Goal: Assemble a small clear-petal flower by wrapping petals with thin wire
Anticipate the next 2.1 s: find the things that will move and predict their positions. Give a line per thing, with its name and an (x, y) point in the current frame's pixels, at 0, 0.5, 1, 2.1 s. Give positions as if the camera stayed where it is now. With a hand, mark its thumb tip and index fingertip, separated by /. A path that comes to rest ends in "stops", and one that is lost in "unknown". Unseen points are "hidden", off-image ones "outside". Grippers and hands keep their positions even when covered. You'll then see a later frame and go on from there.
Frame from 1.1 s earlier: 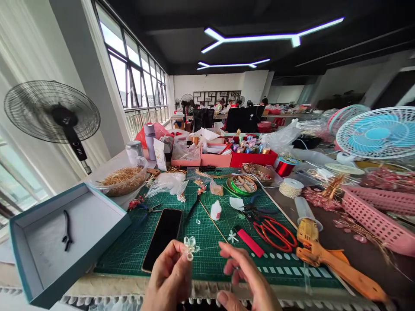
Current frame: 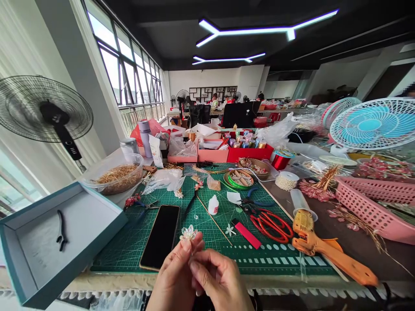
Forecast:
clear-petal flower on thin wire: (189, 234) (201, 247) (210, 253) hidden
left hand: (190, 243)/(197, 239) (201, 255)/(205, 254) (209, 257)/(208, 277) unknown

